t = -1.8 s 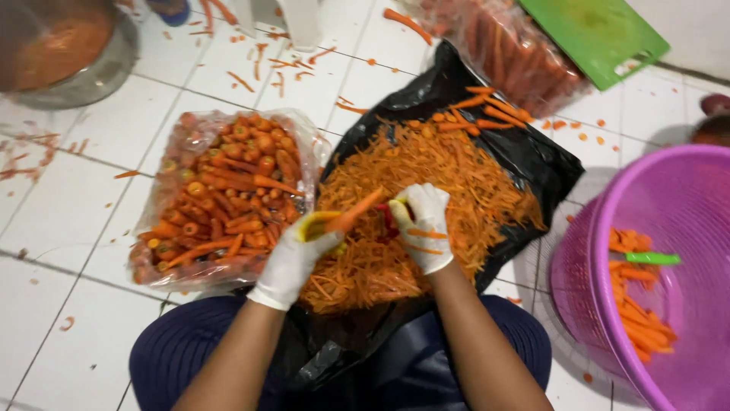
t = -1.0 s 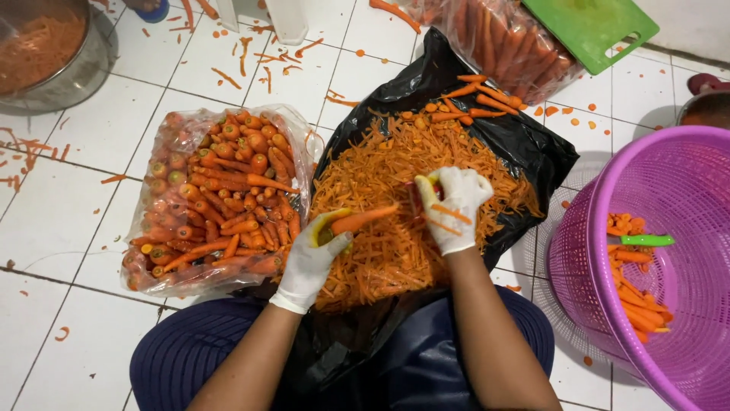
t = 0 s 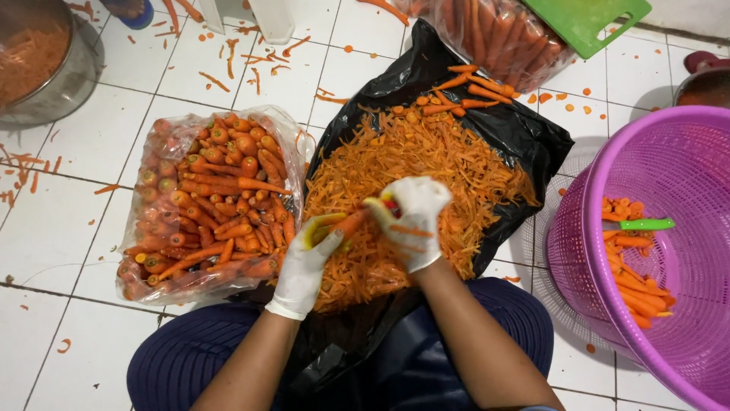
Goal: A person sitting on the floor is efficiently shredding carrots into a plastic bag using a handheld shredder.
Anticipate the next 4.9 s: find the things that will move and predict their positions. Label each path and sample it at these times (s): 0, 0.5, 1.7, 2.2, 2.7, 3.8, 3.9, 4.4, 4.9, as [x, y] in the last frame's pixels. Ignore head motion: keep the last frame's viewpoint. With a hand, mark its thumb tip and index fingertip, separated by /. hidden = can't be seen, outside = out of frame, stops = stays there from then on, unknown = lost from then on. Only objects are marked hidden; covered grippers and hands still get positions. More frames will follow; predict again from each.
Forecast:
red handheld peeler: [389, 208] [391, 203] [390, 209] [413, 194] [416, 188] [412, 195] [404, 201] [373, 218] [413, 198]
right hand: [359, 200]/[381, 203] [364, 196]/[389, 197] [362, 202]/[387, 207] [384, 182]/[407, 186] [391, 179]/[412, 184] [403, 173]/[416, 184] [398, 178]/[408, 189] [344, 214]/[374, 213] [391, 181]/[414, 188]

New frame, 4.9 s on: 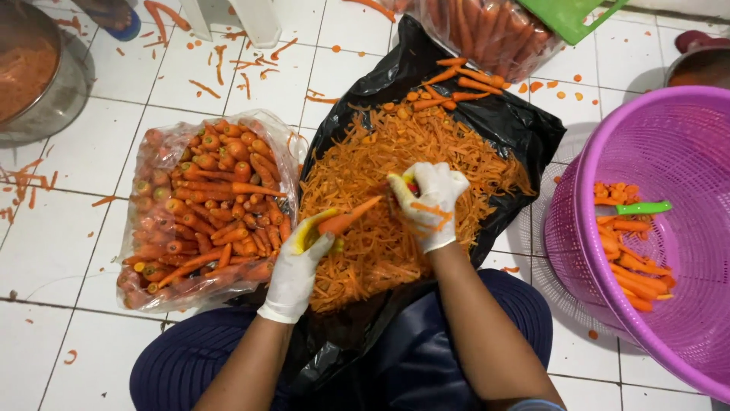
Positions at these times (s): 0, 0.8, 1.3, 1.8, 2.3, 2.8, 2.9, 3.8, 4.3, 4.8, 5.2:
short tapered carrot: [346, 218] [348, 221] [339, 228] [339, 231] [335, 230] [346, 221] [346, 223] [339, 234] [347, 221] [348, 224] [310, 232]
red handheld peeler: [404, 194] [396, 192] [366, 209] [367, 208] [366, 213] [400, 197] [385, 205] [368, 212] [400, 192] [403, 194] [378, 243]
left hand: [333, 234]/[331, 214] [329, 233]/[326, 218] [344, 238]/[335, 219] [347, 243]/[335, 220] [341, 235]/[333, 219] [334, 234]/[331, 214] [337, 236]/[333, 217] [348, 248]/[336, 224] [344, 242]/[331, 219] [341, 244]/[335, 216] [296, 218]/[305, 203]
right hand: [382, 178]/[405, 184] [378, 179]/[403, 190] [338, 205]/[368, 204] [336, 208]/[368, 205] [340, 208]/[367, 209] [384, 178]/[405, 188] [367, 188]/[389, 196] [338, 207]/[370, 209] [378, 179]/[402, 189] [397, 172]/[409, 187] [359, 220]/[363, 232]

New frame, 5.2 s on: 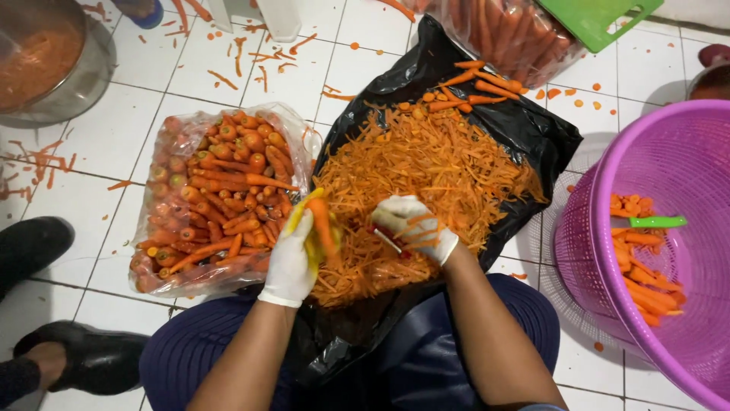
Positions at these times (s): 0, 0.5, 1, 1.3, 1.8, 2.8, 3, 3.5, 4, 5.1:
short tapered carrot: [323, 225] [344, 230] [344, 235] [354, 230] [353, 233] [354, 237] [352, 237] [356, 231] [360, 232] [364, 231]
red handheld peeler: [390, 239] [390, 209] [366, 224] [383, 207] [377, 213] [400, 203] [394, 208] [381, 206] [398, 202] [394, 205]
left hand: [310, 211]/[318, 195] [338, 233]/[348, 223] [349, 239]/[355, 242] [348, 238]/[358, 246] [353, 243]/[344, 234] [355, 249]/[346, 238] [359, 250]/[349, 241] [352, 247]/[349, 238] [350, 248]/[347, 240] [362, 242]/[352, 239]
right hand: [372, 215]/[375, 227] [379, 194]/[394, 200] [345, 220]/[368, 214] [361, 200]/[387, 200] [349, 205]/[378, 207] [374, 194]/[402, 200] [370, 199]/[391, 204] [356, 203]/[385, 206] [372, 195]/[401, 201] [369, 196]/[397, 204]

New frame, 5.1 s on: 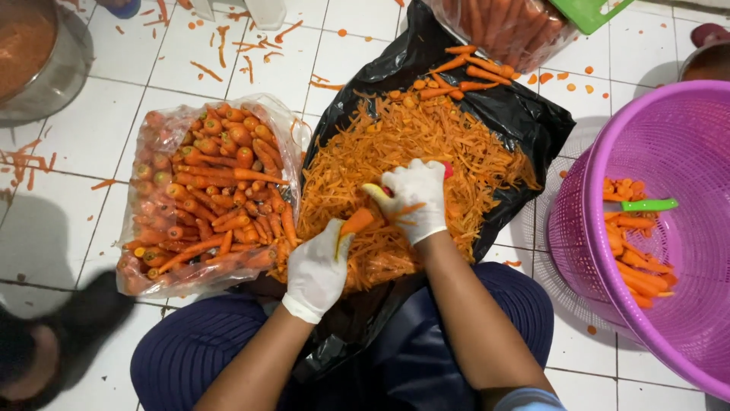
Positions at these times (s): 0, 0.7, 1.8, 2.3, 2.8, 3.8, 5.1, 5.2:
short tapered carrot: [356, 223] [342, 233] [351, 222] [349, 223] [350, 226] [342, 225] [347, 227] [348, 226]
red handheld peeler: [386, 195] [358, 216] [374, 212] [373, 204] [379, 198] [385, 202] [366, 215] [367, 212]
left hand: [354, 234]/[343, 231] [344, 245]/[340, 227] [344, 230]/[350, 236] [347, 235]/[344, 236] [346, 242]/[339, 231] [350, 240]/[337, 229] [347, 228]/[349, 224] [348, 226]/[351, 230]
right hand: [360, 187]/[389, 194] [330, 211]/[359, 206] [353, 194]/[368, 206] [345, 195]/[377, 198] [347, 195]/[378, 198] [367, 185]/[388, 192] [345, 200]/[367, 210] [344, 199]/[369, 207]

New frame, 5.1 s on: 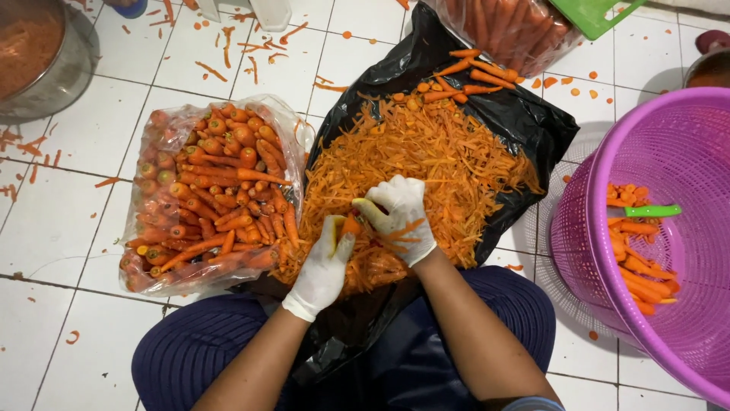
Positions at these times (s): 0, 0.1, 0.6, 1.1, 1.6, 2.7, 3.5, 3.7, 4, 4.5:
short tapered carrot: [350, 227] [352, 226] [350, 230] [351, 235] [340, 238] [379, 245] outside [607, 227] stops
red handheld peeler: [370, 216] [371, 213] [385, 202] [372, 223] [382, 206] [389, 208] [408, 207] [410, 194] [385, 194] [372, 201]
left hand: [351, 228]/[352, 225] [351, 227]/[354, 231] [351, 228]/[356, 232] [340, 225]/[350, 230] [330, 216]/[343, 250] [387, 254]/[399, 238] [679, 313]/[715, 264] [516, 242]/[518, 206] [195, 162]/[187, 146] [232, 145]/[211, 115]
right hand: [349, 200]/[370, 211] [348, 199]/[373, 208] [368, 183]/[391, 194] [350, 202]/[379, 212] [354, 195]/[382, 206] [370, 205]/[388, 213] [405, 178]/[411, 192] [407, 169]/[409, 187] [387, 169]/[395, 183] [370, 183]/[379, 192]

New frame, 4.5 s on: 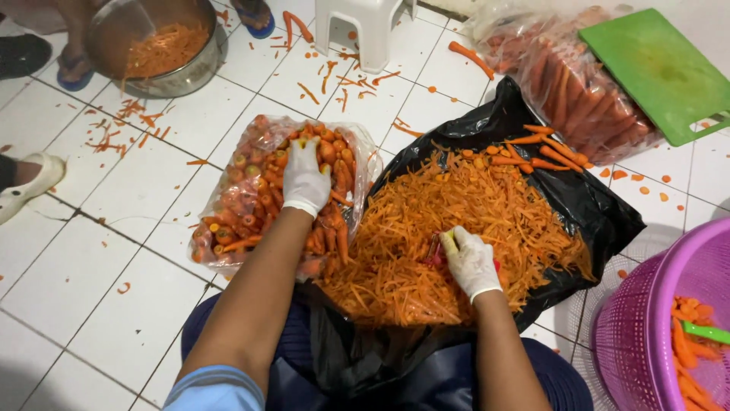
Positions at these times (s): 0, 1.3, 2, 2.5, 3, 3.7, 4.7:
red handheld peeler: [439, 251] [472, 245] [456, 242] [473, 246] [492, 232] [480, 235] [504, 235]
long carrot: hidden [432, 246] [417, 257] [423, 257] [430, 256] stops
left hand: [330, 168]/[322, 139] [410, 269]/[421, 255] [416, 267]/[416, 258] [415, 272]/[418, 260] [420, 278]/[418, 256] [415, 276]/[420, 254] [417, 283]/[421, 270]
right hand: [443, 234]/[448, 244] [481, 225]/[471, 224] [438, 236]/[448, 234] [450, 235]/[463, 236] [477, 218]/[489, 227] [466, 220]/[478, 228] [482, 220]/[496, 226]

